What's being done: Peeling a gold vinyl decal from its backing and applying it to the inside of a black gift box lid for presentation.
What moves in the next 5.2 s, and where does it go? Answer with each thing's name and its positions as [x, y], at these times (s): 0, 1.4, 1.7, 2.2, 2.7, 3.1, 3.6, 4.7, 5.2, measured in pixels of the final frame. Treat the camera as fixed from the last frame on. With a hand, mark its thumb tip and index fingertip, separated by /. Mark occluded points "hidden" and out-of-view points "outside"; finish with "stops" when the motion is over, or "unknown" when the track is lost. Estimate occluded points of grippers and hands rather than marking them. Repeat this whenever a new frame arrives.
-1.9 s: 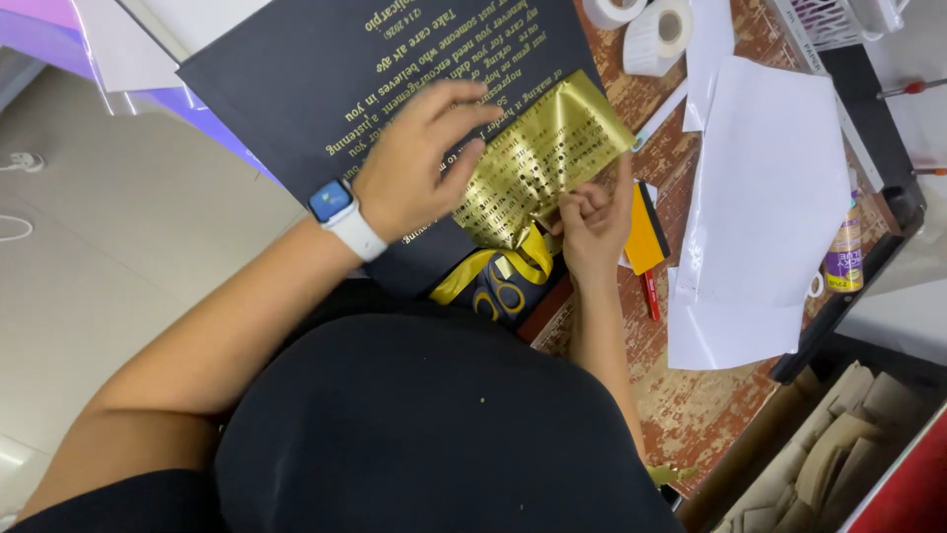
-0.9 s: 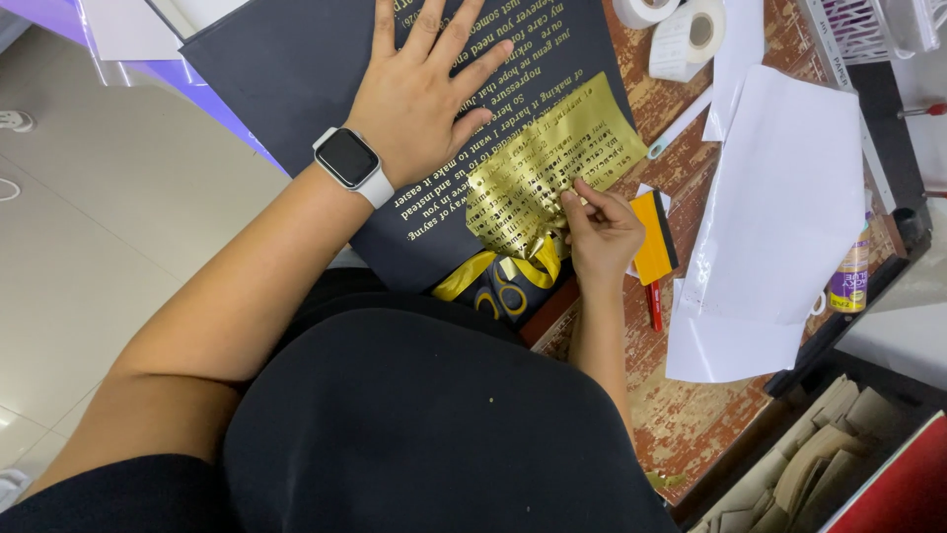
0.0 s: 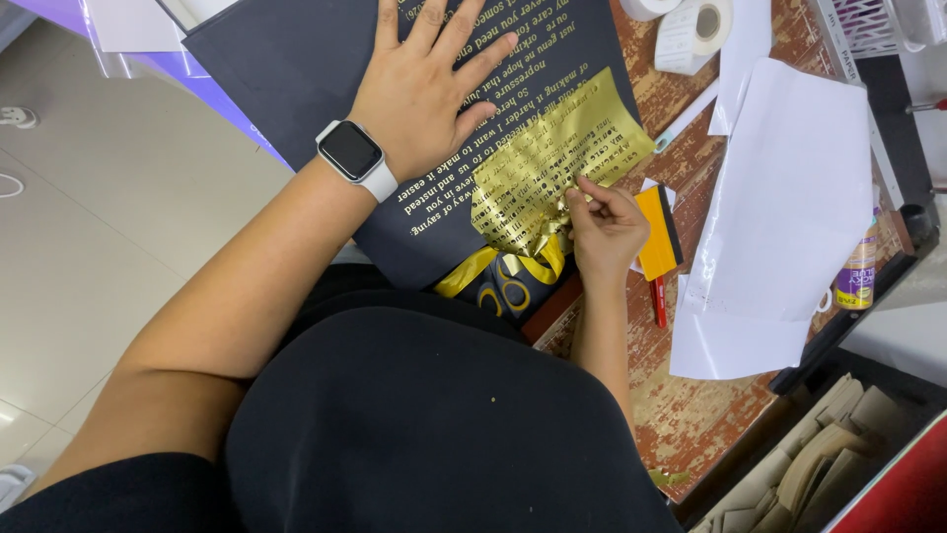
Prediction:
left hand: [496, 105]/[515, 35] [483, 156]/[510, 34] [484, 155]/[510, 34] [483, 153]/[510, 34] [479, 153]/[510, 34] [478, 151]/[509, 34] [475, 149]/[510, 36] [553, 101]/[518, 27] [543, 102]/[514, 26]

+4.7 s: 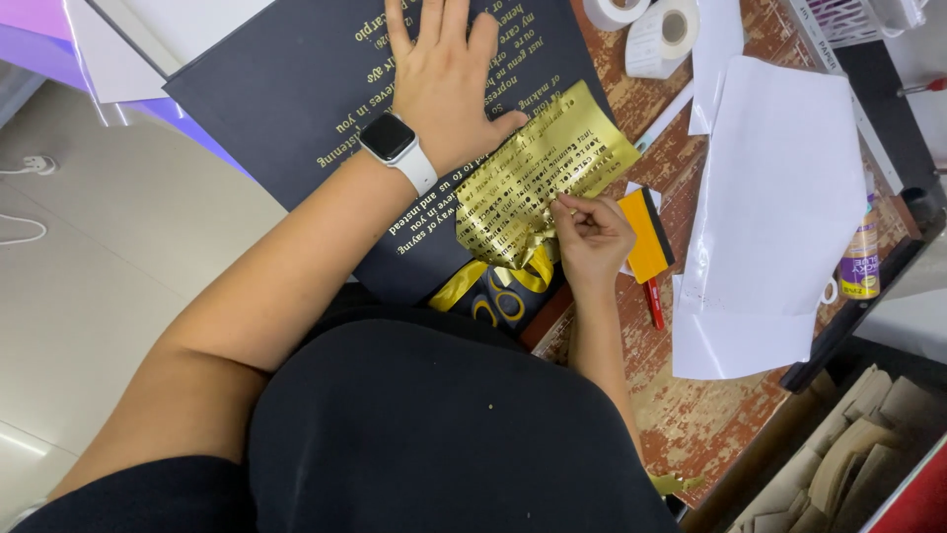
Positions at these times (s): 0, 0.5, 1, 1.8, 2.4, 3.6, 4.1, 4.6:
left hand: [525, 114]/[482, 48] [517, 116]/[480, 46] [516, 117]/[480, 43] [517, 117]/[480, 44] [518, 118]/[481, 50] [547, 82]/[559, 71] [555, 85]/[561, 64] [559, 82]/[560, 63]
right hand: [556, 203]/[560, 198] [558, 203]/[560, 200] [561, 206]/[560, 207] [576, 203]/[560, 213] [553, 205]/[558, 203] stops

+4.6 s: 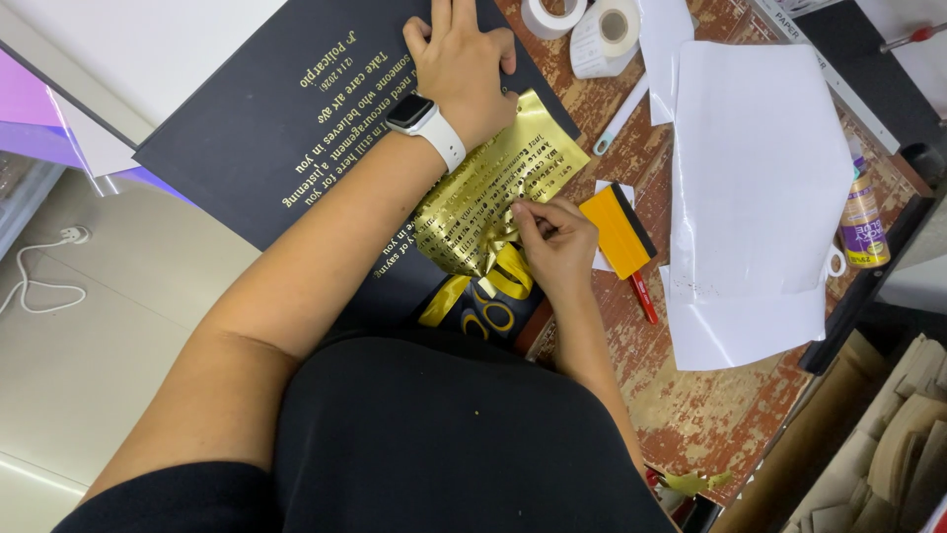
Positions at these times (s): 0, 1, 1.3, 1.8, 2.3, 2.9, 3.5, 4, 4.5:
left hand: [509, 93]/[505, 75] [513, 94]/[502, 74] [504, 91]/[501, 69] [508, 90]/[506, 64] [496, 88]/[505, 62] [504, 92]/[500, 57] stops
right hand: [512, 210]/[513, 202] [516, 199]/[515, 197] [521, 200]/[518, 199] [520, 203]/[518, 201] [520, 201]/[518, 201] [520, 207]/[517, 206] [525, 213]/[524, 211] [529, 215]/[527, 216] [533, 217]/[529, 222]

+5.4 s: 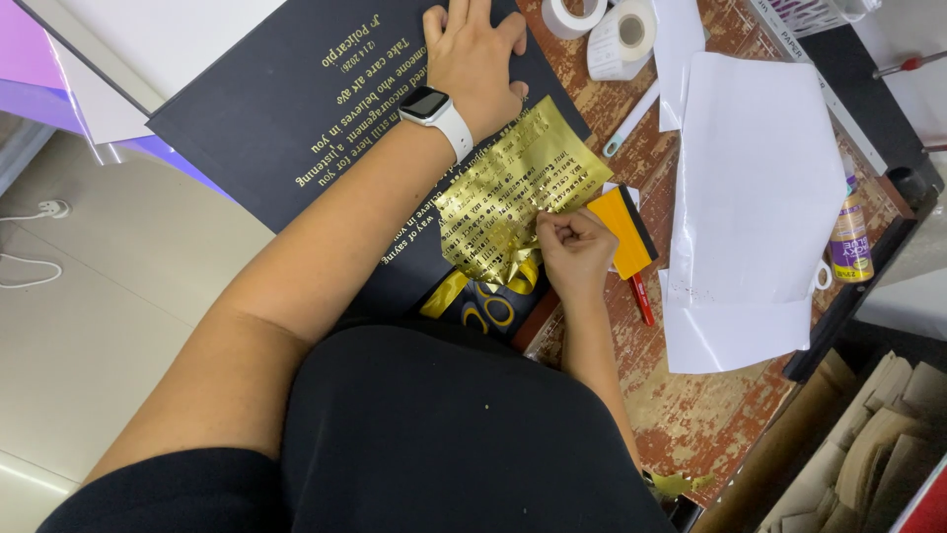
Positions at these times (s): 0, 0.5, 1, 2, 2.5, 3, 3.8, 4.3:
left hand: [519, 85]/[513, 53] [521, 85]/[514, 52] [527, 97]/[517, 57] [532, 93]/[519, 56] [531, 91]/[527, 73] [526, 98]/[522, 59] [533, 83]/[522, 49] [507, 122]/[515, 60]

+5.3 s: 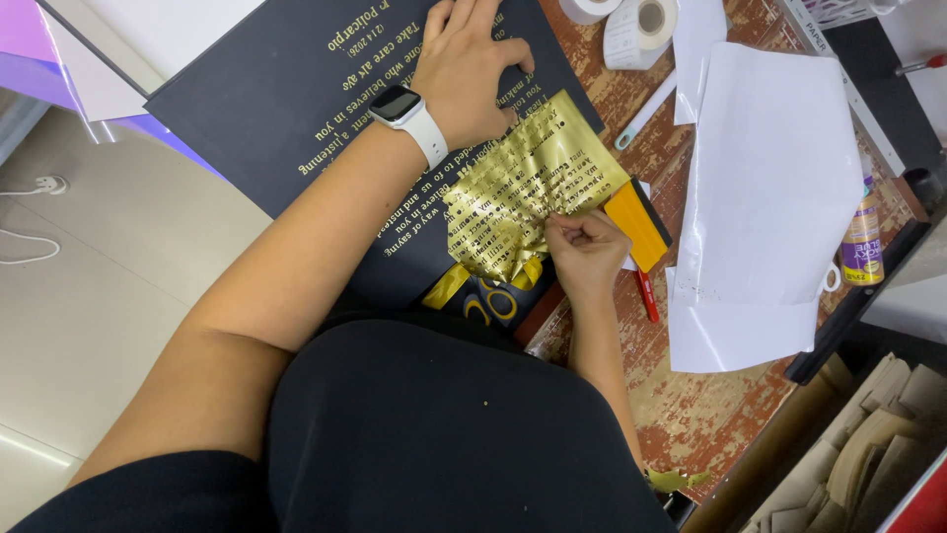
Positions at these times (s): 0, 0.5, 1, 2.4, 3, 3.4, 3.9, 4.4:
left hand: [512, 115]/[526, 73] [511, 116]/[522, 76] [539, 98]/[523, 71] [511, 104]/[521, 69] [525, 108]/[529, 69] [471, 151]/[484, 98] stops

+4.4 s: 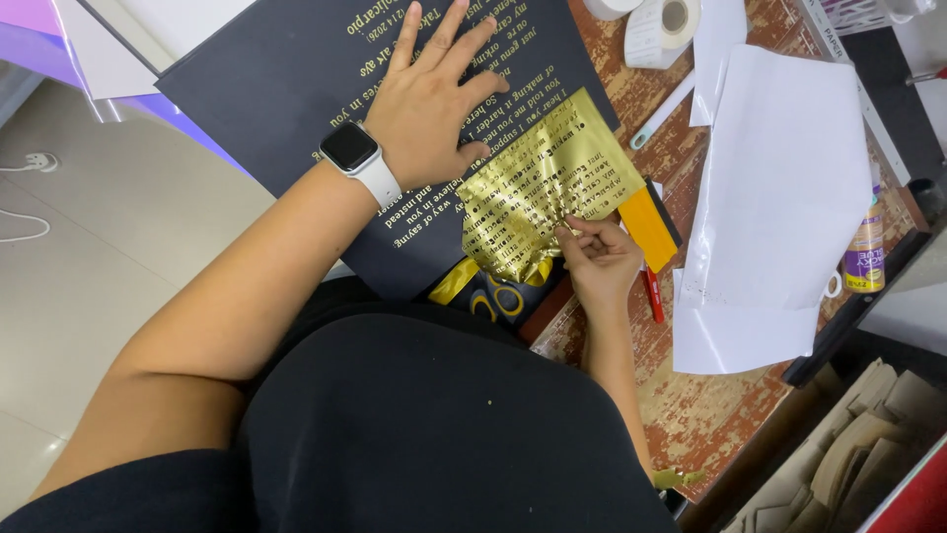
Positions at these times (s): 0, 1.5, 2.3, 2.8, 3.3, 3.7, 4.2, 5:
left hand: [485, 151]/[502, 87] [485, 151]/[500, 87] [475, 160]/[497, 99] [473, 185]/[463, 181] [464, 172]/[457, 196] [466, 172]/[452, 185] [462, 153]/[454, 161] [448, 161]/[457, 148]
right hand: [559, 229]/[565, 221] [586, 220]/[571, 234] [560, 224]/[573, 219] [565, 219]/[567, 221] [561, 218]/[565, 218] [560, 218]/[567, 217] [565, 218]/[567, 218] [549, 225]/[558, 219]

